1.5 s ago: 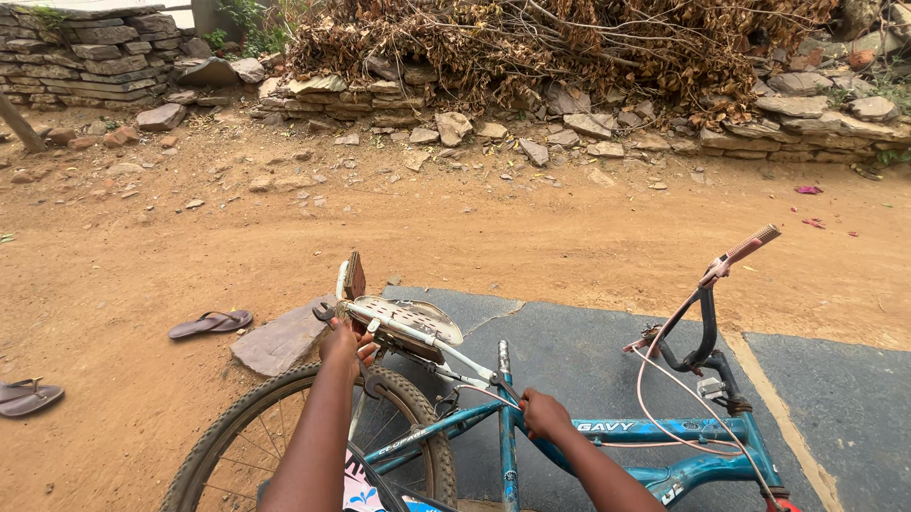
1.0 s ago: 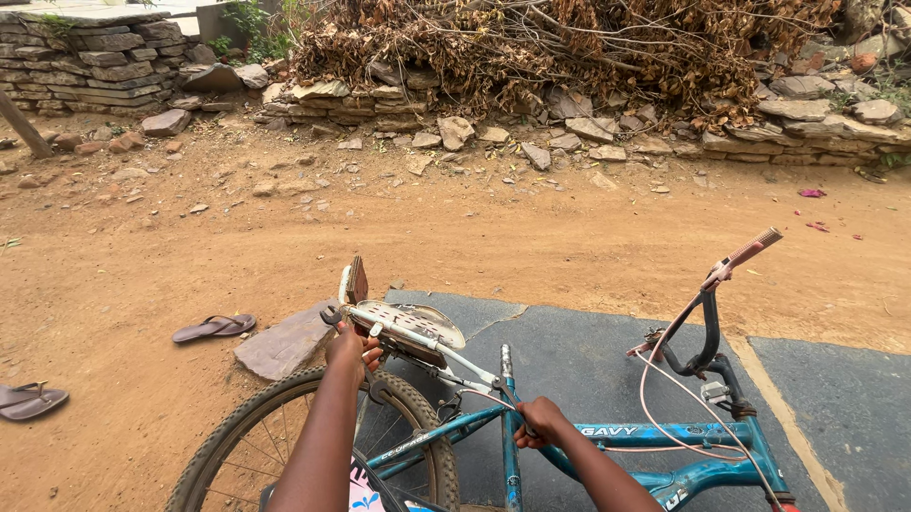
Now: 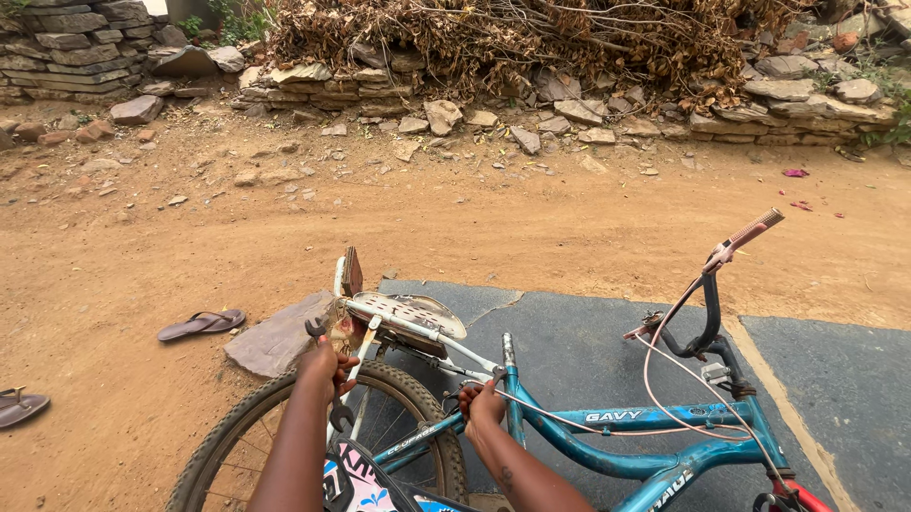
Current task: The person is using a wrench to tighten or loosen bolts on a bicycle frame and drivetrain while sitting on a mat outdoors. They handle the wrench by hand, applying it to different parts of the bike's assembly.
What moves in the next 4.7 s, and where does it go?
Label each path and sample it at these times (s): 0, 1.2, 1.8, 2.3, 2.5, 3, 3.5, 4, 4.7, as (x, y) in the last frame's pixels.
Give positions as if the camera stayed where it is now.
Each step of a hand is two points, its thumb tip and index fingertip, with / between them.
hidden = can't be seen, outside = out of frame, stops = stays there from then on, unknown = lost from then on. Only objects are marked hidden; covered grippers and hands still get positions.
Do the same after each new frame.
large open-ended wrench: (329, 373) (385, 362) (371, 367) (363, 369) (347, 370) (328, 373) (324, 377) (324, 378) (347, 372)
slim dark wrench: (484, 390) (528, 380) (541, 388) (534, 368) (529, 359) (527, 359) (529, 356) (489, 355) (528, 386)
left hand: (322, 336)/(347, 359) (387, 326)/(410, 349) (366, 330)/(391, 353) (361, 332)/(384, 356) (346, 334)/(369, 356) (326, 337)/(349, 358) (322, 343)/(346, 361) (321, 344)/(345, 363) (343, 338)/(366, 355)
right hand: (493, 379)/(475, 386) (521, 384)/(531, 394) (553, 385)/(556, 398) (553, 359)/(553, 357) (549, 342)/(551, 336) (549, 340)/(571, 340) (562, 318)/(549, 330) (454, 328)/(463, 336) (534, 400)/(518, 392)

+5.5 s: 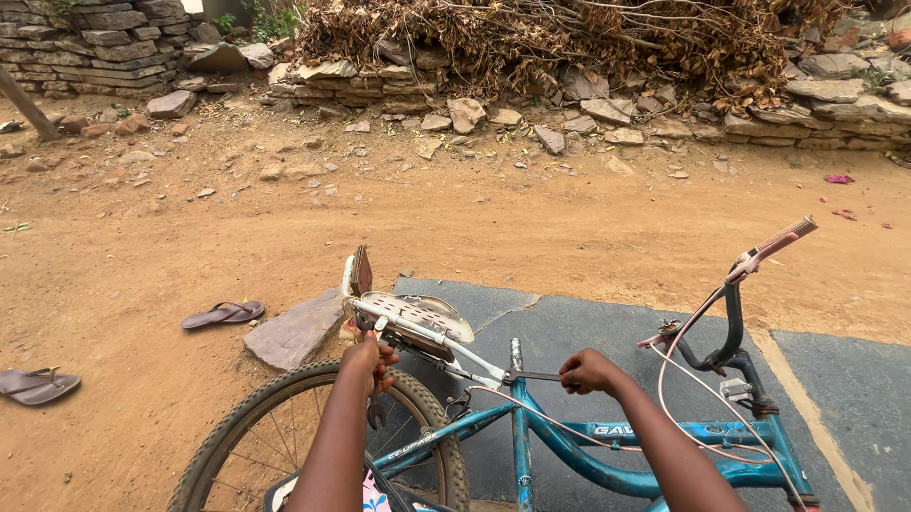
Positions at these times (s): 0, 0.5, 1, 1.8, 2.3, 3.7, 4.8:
large open-ended wrench: (370, 367) (369, 366) (379, 364) (373, 366) (368, 367) (384, 345) (378, 351)
slim dark wrench: (538, 375) (512, 357) (524, 363) (516, 366) (519, 365) (400, 338) (392, 345)
left hand: (370, 331)/(392, 353) (368, 330)/(390, 353) (379, 328)/(400, 351) (373, 331)/(394, 352) (369, 331)/(390, 353) (405, 331)/(402, 330) (396, 340)/(395, 339)
right hand: (559, 377)/(559, 373) (514, 346)/(505, 345) (530, 347)/(542, 367) (511, 353)/(520, 369) (521, 359)/(518, 359) (505, 371)/(506, 367) (514, 370)/(499, 359)

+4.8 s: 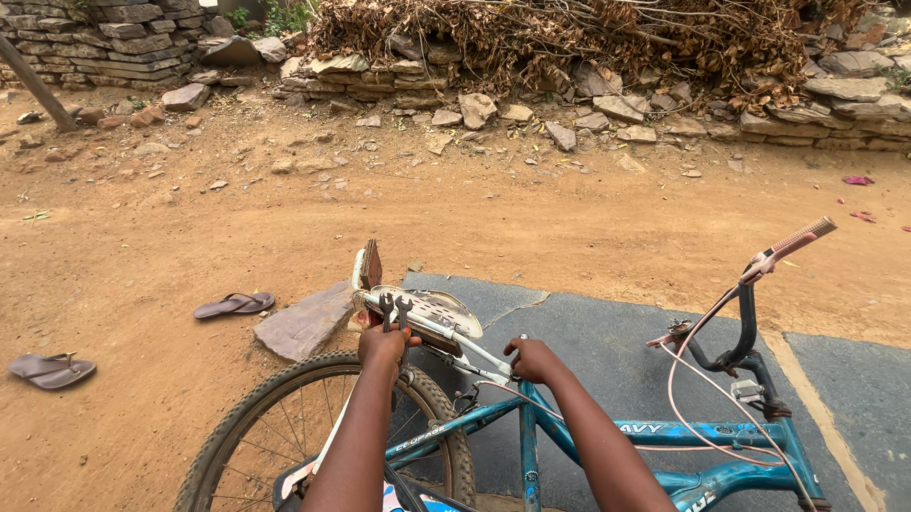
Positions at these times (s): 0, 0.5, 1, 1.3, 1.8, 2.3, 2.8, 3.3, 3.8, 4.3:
right hand: (524, 366)/(508, 355) (536, 367)/(521, 350) (523, 367)/(508, 339) (526, 365)/(519, 338) (527, 369)/(509, 344) (533, 377)/(510, 352) (537, 379)/(529, 357) (536, 390)/(519, 355) (532, 373)/(515, 361) (513, 364)/(515, 363)

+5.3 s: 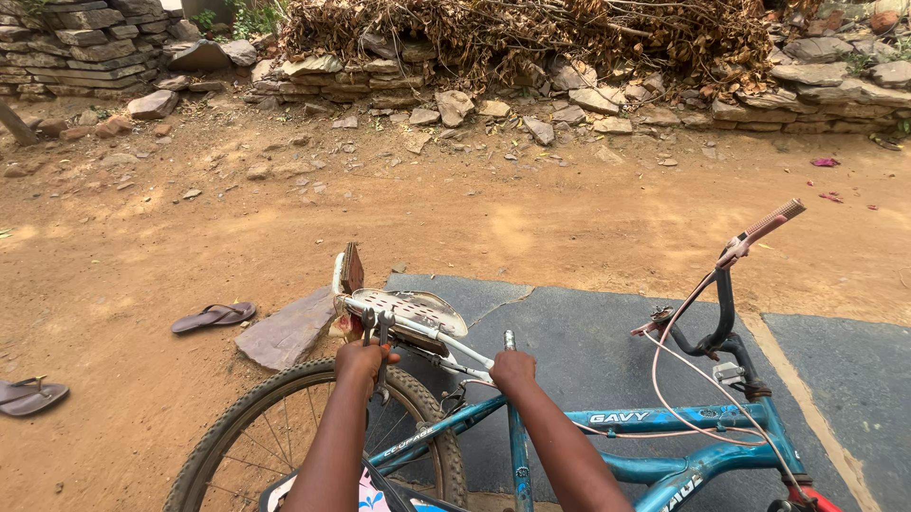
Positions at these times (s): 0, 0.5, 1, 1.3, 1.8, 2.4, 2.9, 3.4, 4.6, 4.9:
large open-ended wrench: (369, 357) (371, 357) (383, 353) (391, 353) (406, 354) (488, 346) (437, 396) (447, 406) hidden hidden
slim dark wrench: (383, 356) (387, 354) (400, 352) (407, 352) (420, 355) (524, 339) (628, 464) (551, 439) (447, 390) (441, 392)
left hand: (385, 350)/(382, 347) (389, 348)/(390, 346) (404, 346)/(406, 344) (410, 346)/(411, 345) (423, 347)/(424, 349) (493, 307)/(506, 328) (448, 372)/(453, 380) (453, 368)/(455, 382) (441, 376)/(433, 400) (437, 371)/(428, 401)
right hand: (498, 367)/(502, 367) (503, 373)/(504, 371) (499, 367)/(505, 371) (494, 369)/(504, 372) (483, 358)/(498, 362) (539, 336)/(532, 351) (642, 445)/(647, 464) (557, 415)/(559, 432) (441, 365)/(437, 392) (436, 365)/(428, 395)

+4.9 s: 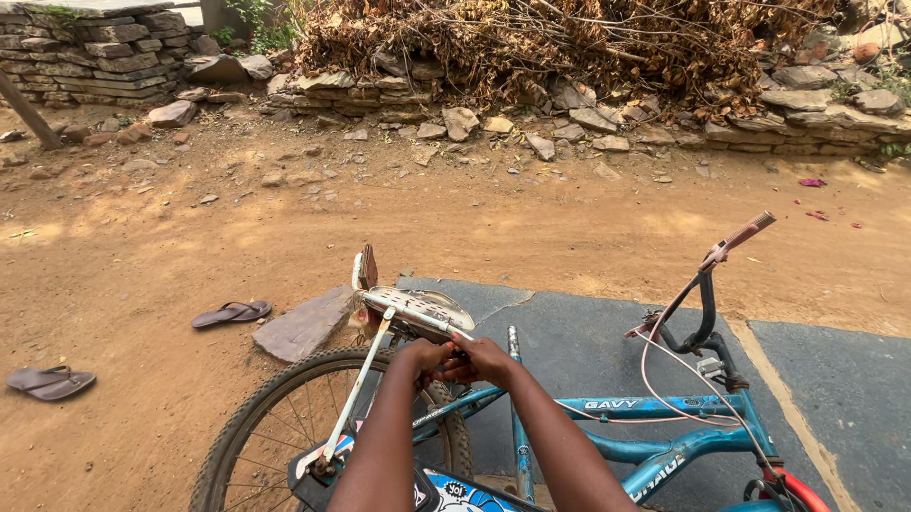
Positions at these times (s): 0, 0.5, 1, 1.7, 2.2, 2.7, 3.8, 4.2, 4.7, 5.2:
large open-ended wrench: hidden hidden hidden hidden (448, 343) (450, 334) (428, 333) (438, 326) (416, 357) (422, 361)
slim dark wrench: (458, 357) (458, 357) hidden hidden (458, 329) (461, 337) (439, 345) (446, 341) (470, 361) (466, 370)
left hand: (453, 343)/(444, 369) (461, 345)/(443, 374) (452, 353)/(433, 379) (407, 337)/(407, 348) (449, 311)/(456, 308) (462, 323)/(463, 321) (429, 308)/(437, 322) (436, 305)/(456, 322) (413, 332)/(421, 335) (424, 340)/(436, 348)
right hand: (455, 333)/(447, 360) (457, 331)/(453, 359) (452, 344)/(440, 367) (474, 343)/(468, 347) (463, 311)/(446, 333) (466, 312)/(453, 336) (438, 337)/(433, 346) (453, 336)/(453, 345) (479, 358)/(478, 367) (472, 362)/(465, 371)

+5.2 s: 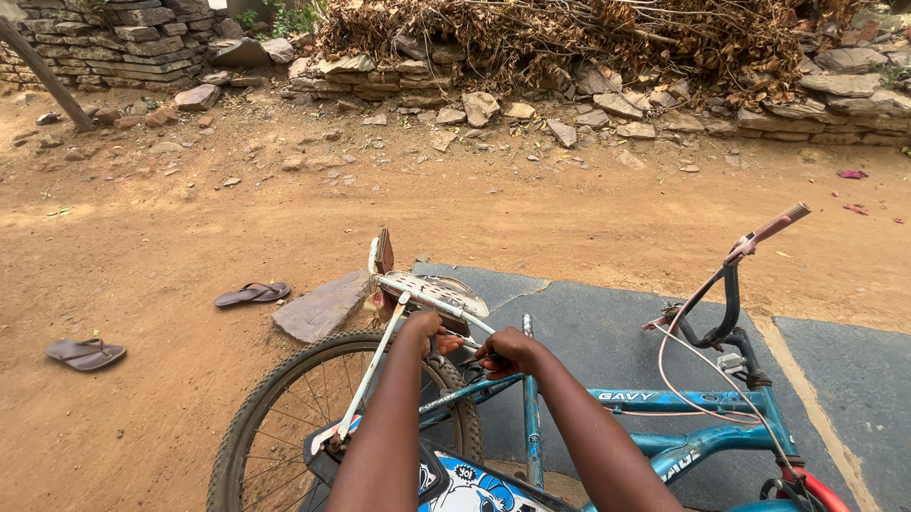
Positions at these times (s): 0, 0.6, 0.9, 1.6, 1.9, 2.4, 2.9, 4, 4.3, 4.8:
large open-ended wrench: (434, 344) hidden hidden hidden (445, 319) (443, 320) (447, 329) hidden hidden hidden
slim dark wrench: (477, 356) (483, 346) (467, 336) (462, 302) (455, 303) (460, 319) (474, 340) (469, 341) (466, 343) (456, 353)
left hand: (436, 324)/(448, 333) (439, 321)/(444, 330) (431, 323)/(395, 323) (435, 293)/(444, 325) (445, 277)/(455, 300) (430, 290)/(441, 302) (439, 306)/(446, 317) (429, 321)/(448, 333) (430, 322)/(447, 334) (431, 328)/(446, 338)
right hand: (483, 348)/(476, 356) (484, 341)/(477, 352) (477, 330)/(475, 340) (492, 300)/(473, 301) (469, 313)/(451, 300) (471, 313)/(466, 314) (482, 322)/(477, 326) (468, 335)/(473, 347) (462, 340)/(470, 351) (449, 346)/(450, 355)

